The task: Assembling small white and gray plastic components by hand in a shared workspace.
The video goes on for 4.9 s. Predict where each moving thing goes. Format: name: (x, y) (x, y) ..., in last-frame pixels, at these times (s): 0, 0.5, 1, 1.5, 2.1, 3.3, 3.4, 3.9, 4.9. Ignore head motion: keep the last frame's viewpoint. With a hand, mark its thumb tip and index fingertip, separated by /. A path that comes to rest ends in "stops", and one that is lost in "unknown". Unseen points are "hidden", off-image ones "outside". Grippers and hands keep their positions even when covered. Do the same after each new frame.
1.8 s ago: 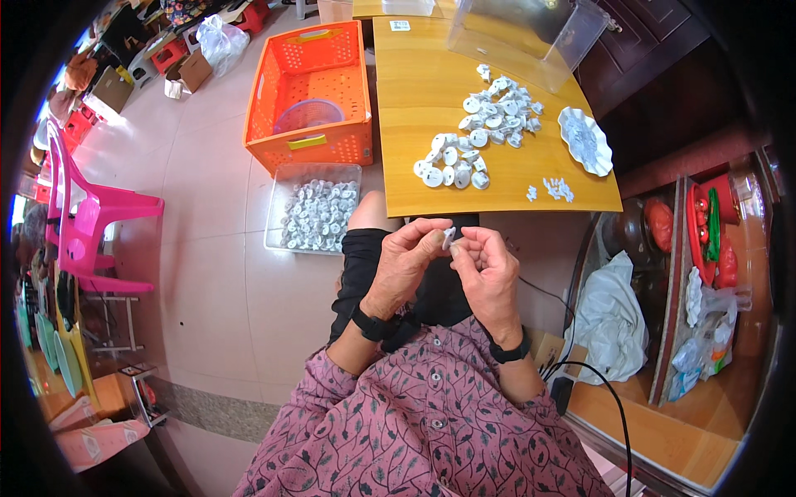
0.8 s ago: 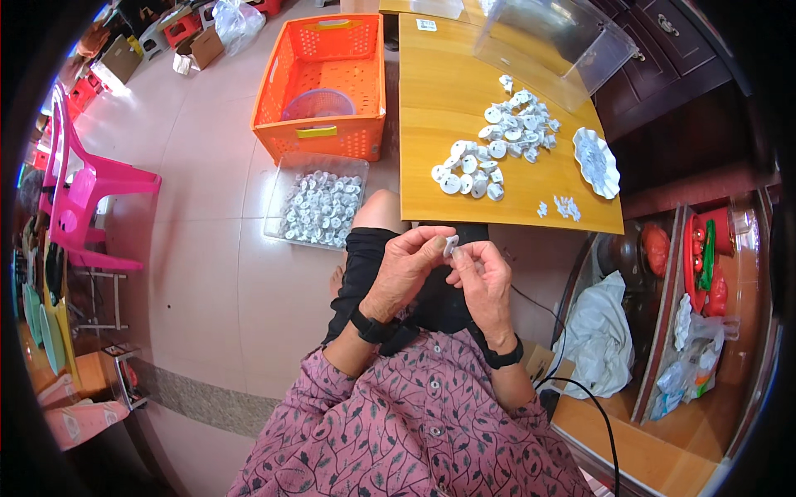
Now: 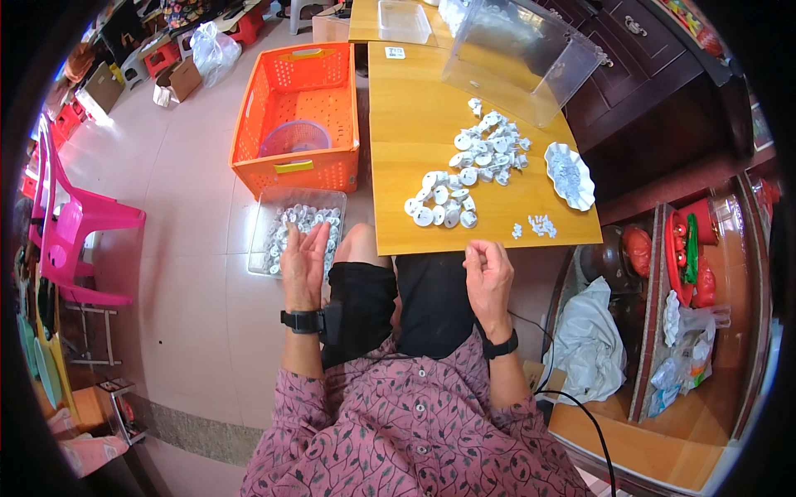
white round plastic component: (468, 219) (469, 225) (451, 272) (449, 280) (449, 282) (443, 280) (440, 280) (435, 273) (436, 275)
left hand: (290, 224)/(308, 224) (402, 257)/(405, 245) (453, 277)/(453, 261) (444, 276)/(448, 267) (445, 278)/(450, 272) (436, 276)/(445, 265) (432, 275)/(442, 267) (421, 263)/(438, 260) (421, 266)/(434, 260)
right hand: (469, 249)/(471, 247) (468, 236)/(479, 226) (451, 283)/(461, 275) (512, 256)/(516, 238) (499, 251)/(499, 239) (453, 269)/(454, 262) (452, 271)/(450, 259) (458, 273)/(458, 259) (445, 275)/(443, 270)

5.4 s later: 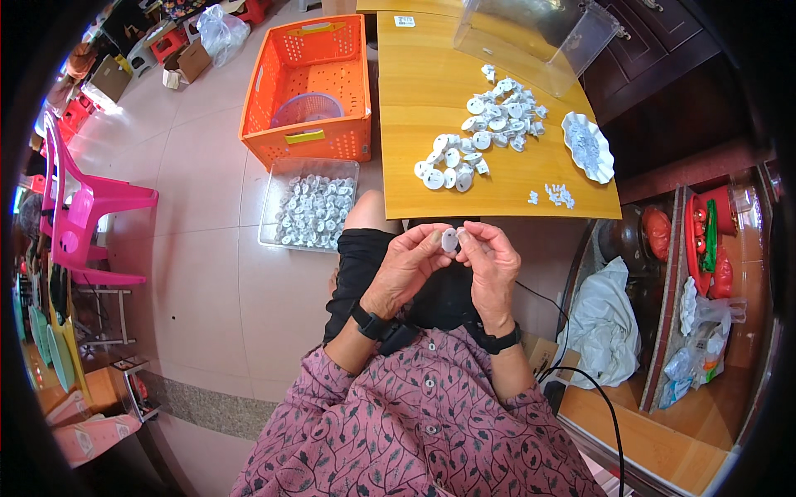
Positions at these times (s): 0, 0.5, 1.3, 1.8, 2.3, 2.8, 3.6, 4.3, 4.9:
white round plastic component: (449, 240) (445, 236) (444, 236) (443, 233) (442, 236) (443, 238) (394, 214) hidden hidden
left hand: (434, 233)/(448, 228) (431, 230)/(445, 225) (429, 233)/(442, 225) (427, 234)/(438, 224) (428, 235)/(439, 224) (432, 237)/(441, 226) (381, 211)/(389, 203) (423, 186)/(416, 169) (434, 198)/(430, 173)
right hand: (466, 235)/(465, 225) (460, 239)/(460, 232) (456, 242)/(459, 241) (449, 244)/(454, 243) (449, 241)/(452, 241) (450, 242)/(454, 244) (445, 239)/(447, 242) (505, 221)/(507, 220) (520, 215)/(521, 200)

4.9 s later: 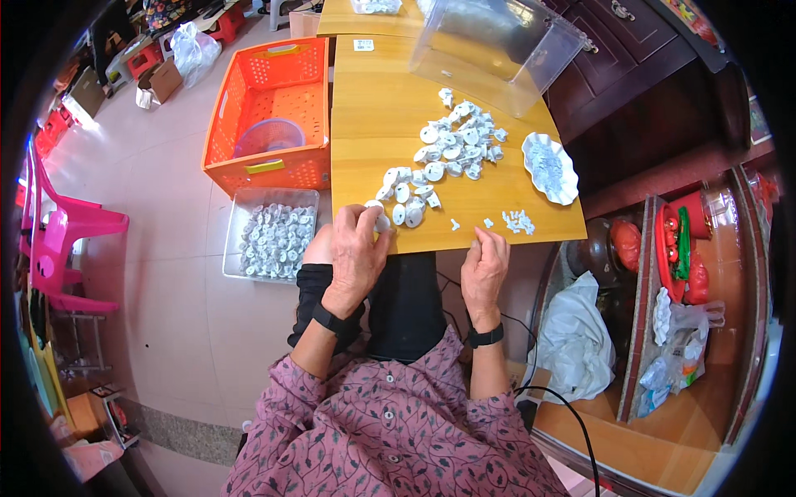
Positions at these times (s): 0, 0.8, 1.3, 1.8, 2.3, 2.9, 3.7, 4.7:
white round plastic component: (382, 222) (373, 226) (368, 230) (371, 239) (374, 243) (385, 253) (391, 265) (381, 264)
tiny white plastic pin: (455, 225) (449, 237) (449, 241) (456, 238) (453, 228) stops
left hand: (385, 234)/(379, 209) (380, 235)/(373, 211) (374, 240)/(365, 218) (378, 245)/(366, 225) (380, 251)/(367, 228) (376, 256)/(390, 232) (385, 262)/(393, 248) (369, 254)/(385, 247)
right hand: (476, 245)/(476, 229) (453, 252)/(454, 241) (466, 237)/(468, 233) (461, 237)/(461, 236) (457, 231)/(455, 224) (421, 253)/(417, 243) (412, 262)/(415, 245) (398, 267)/(401, 247)

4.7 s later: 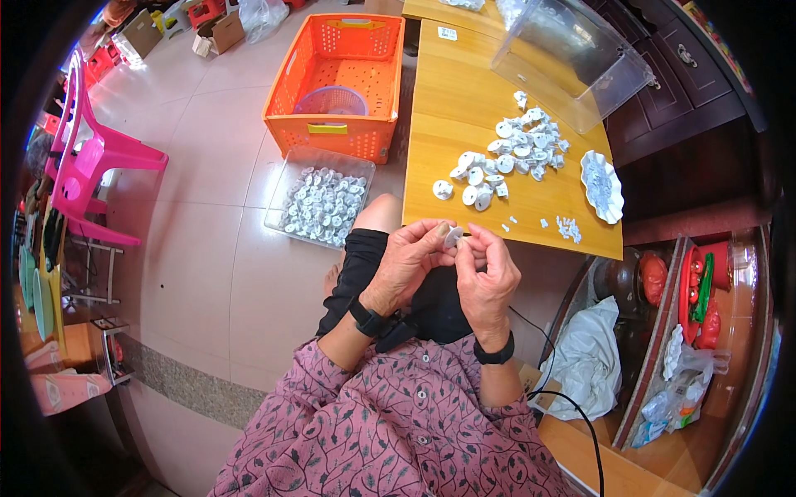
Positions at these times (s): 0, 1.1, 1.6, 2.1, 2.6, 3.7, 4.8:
white round plastic component: (443, 189) (443, 189) (443, 189) (443, 189) (443, 189) (443, 189) (455, 228)
left hand: (438, 226)/(453, 224) (435, 224)/(440, 234) (436, 227)/(440, 234) (429, 223)/(435, 233) (431, 222)/(437, 234) (428, 187)/(422, 178) (437, 223)/(453, 211)
right hand: (465, 243)/(472, 225) (456, 242)/(462, 240) (453, 243)/(459, 245) (451, 239)/(451, 243) (450, 239)/(452, 241) (507, 242)/(510, 229) (473, 244)/(474, 243)

